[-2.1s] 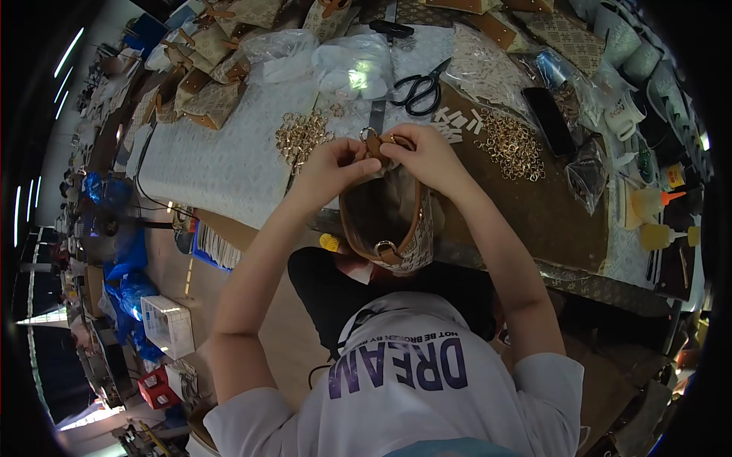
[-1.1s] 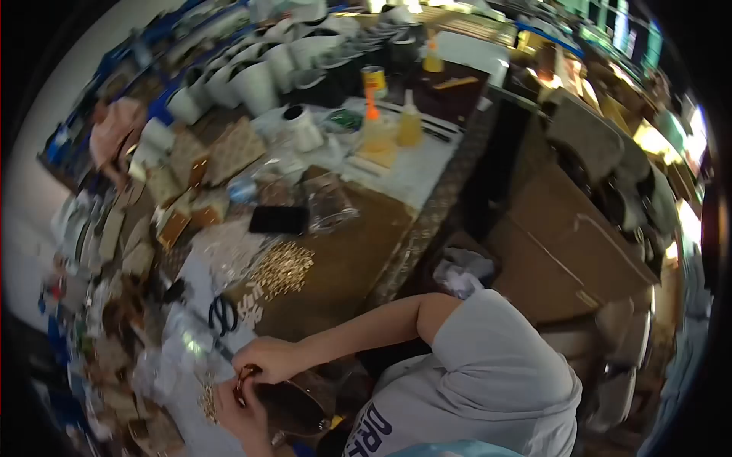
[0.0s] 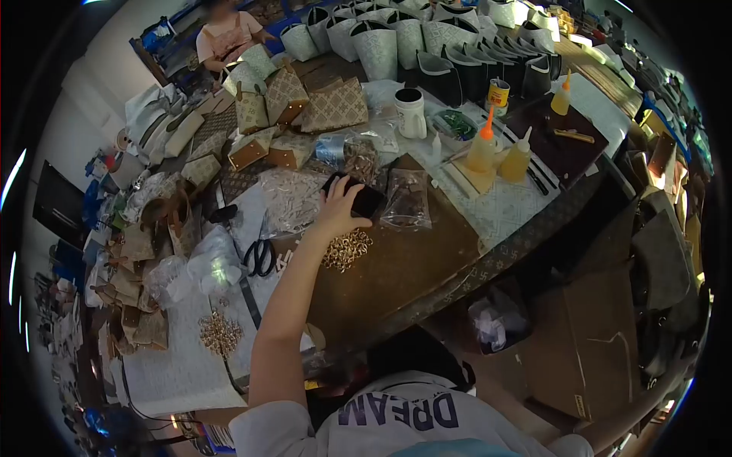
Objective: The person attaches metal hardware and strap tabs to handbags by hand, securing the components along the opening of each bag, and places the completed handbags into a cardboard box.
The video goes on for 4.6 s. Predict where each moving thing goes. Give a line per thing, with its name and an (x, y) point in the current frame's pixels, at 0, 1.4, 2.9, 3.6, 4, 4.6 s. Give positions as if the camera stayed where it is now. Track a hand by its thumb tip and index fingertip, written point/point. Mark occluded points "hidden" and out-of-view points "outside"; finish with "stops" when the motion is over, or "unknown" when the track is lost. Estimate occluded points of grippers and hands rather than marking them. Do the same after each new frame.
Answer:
left hand: (366, 220)/(359, 187) (188, 244)/(187, 239) (196, 309)/(187, 294) (194, 320)/(184, 307) (190, 319)/(180, 306) (173, 242)/(164, 233)
right hand: (675, 329)/(680, 322) (429, 249)/(419, 241) (362, 200)/(361, 185) (365, 200)/(365, 192) (367, 201)/(366, 188) (375, 193)/(376, 180)

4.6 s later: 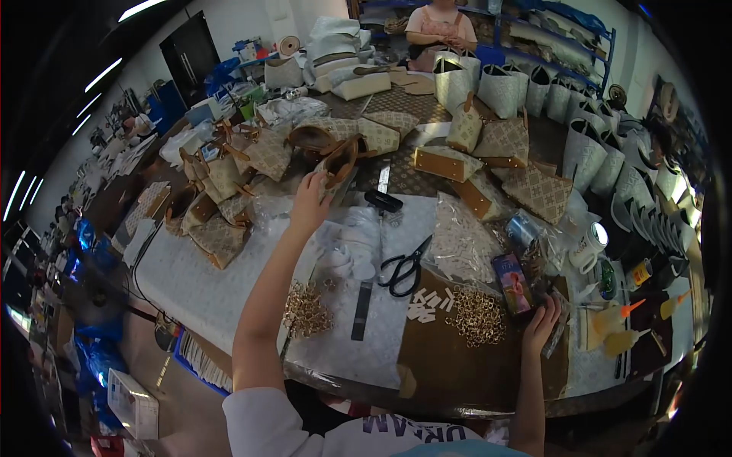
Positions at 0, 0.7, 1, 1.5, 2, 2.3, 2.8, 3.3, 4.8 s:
beige patterned handbag with brown trim: (339, 173) (370, 331) (384, 350) (386, 358) (381, 358) (376, 358) (377, 356) (357, 372) (356, 378)
small gold metal ring: hidden hidden (317, 297) (348, 281) (353, 292) (357, 297) (362, 305) (339, 323) (331, 330)
left hand: (328, 195)/(326, 179) (381, 380)/(371, 371) (322, 293)/(321, 289) (336, 277)/(344, 272) (347, 286)/(353, 281) (359, 296)/(359, 283) (362, 321)/(352, 287) (331, 319)/(341, 318) (328, 331)/(328, 325)
right hand: (543, 307)/(547, 295) (377, 279)/(382, 246) (352, 293)/(357, 285) (359, 298)/(362, 290) (355, 298)/(354, 292) (355, 298)/(355, 291) (370, 316)/(365, 298) (348, 326)/(351, 325) (333, 338)/(337, 332)

